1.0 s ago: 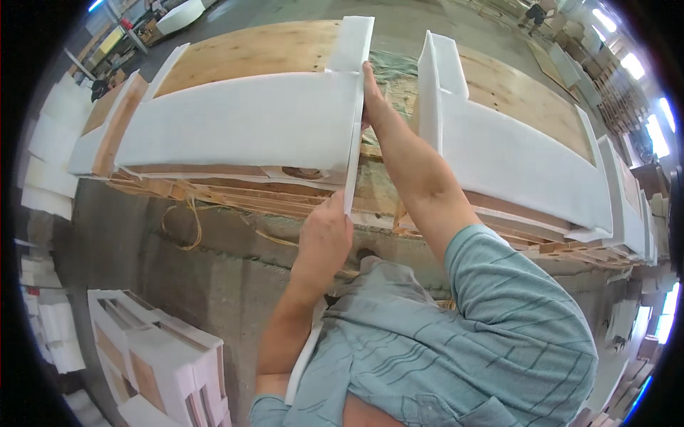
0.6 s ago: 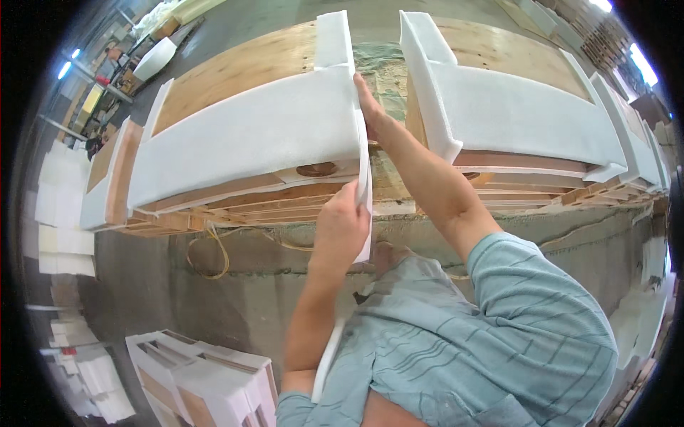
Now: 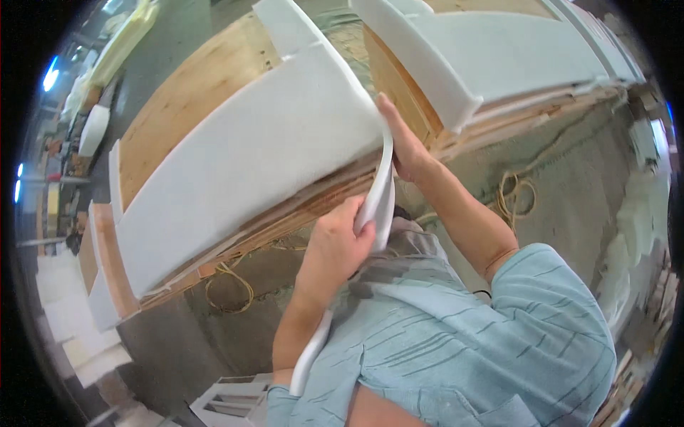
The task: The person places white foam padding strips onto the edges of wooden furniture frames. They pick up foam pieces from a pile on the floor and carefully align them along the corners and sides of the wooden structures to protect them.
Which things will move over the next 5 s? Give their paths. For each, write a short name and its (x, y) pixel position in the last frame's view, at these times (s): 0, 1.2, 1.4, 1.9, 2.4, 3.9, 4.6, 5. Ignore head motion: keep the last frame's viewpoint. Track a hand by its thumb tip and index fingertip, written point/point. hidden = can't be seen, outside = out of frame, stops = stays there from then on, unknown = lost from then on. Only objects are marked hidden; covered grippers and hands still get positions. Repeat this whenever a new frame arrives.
white foam padding strip: (376, 120) (366, 109) (362, 103) (378, 94) (370, 94) hidden hidden hidden
white foam padding strip: (311, 352) (266, 348) (282, 350) (343, 345) (384, 332) (245, 411) (147, 349) (124, 290)
left hand: (370, 222)/(366, 199) (297, 187)/(302, 189) (297, 181)/(304, 191) (313, 196)/(316, 190) (306, 187)/(319, 167) (277, 419)/(274, 416) (179, 387)/(175, 381) (144, 346)/(137, 335)
right hand: (383, 99)/(358, 116) (316, 157)/(364, 148) (315, 172)/(361, 147) (351, 185)/(350, 181) (369, 165)/(373, 170) (176, 378)/(177, 375) (106, 282)/(106, 278) (97, 195)/(103, 188)

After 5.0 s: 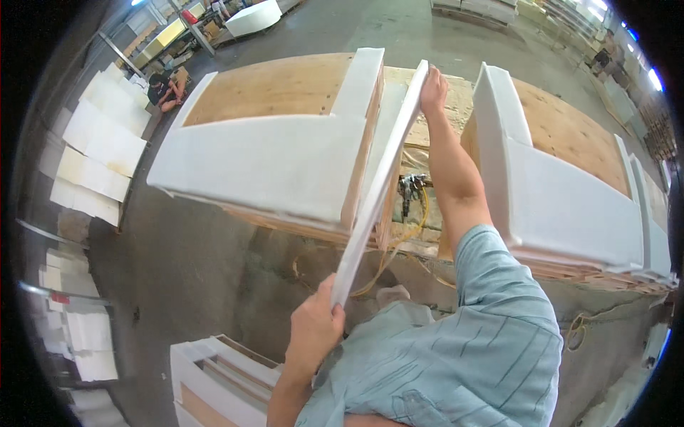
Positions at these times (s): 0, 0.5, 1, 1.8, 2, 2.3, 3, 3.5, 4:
white foam padding strip: (374, 197) (378, 152) (375, 151) (360, 180) (358, 194) (352, 206) (350, 205) (354, 201) (358, 203)
left hand: (340, 307)/(332, 279) (368, 241)/(359, 219) (363, 237)/(355, 218) (347, 260)/(339, 252) (337, 263)/(331, 254) (327, 277)/(322, 268) (277, 249)/(280, 244) (275, 206)/(278, 206) (288, 221)/(295, 212)
right hand: (428, 67)/(422, 69) (393, 56)/(387, 66) (389, 55)/(380, 63) (367, 118)/(352, 122) (363, 140)/(352, 140) (359, 157)/(350, 156) (360, 191)/(366, 171) (299, 232)/(300, 209) (303, 245)/(301, 221)

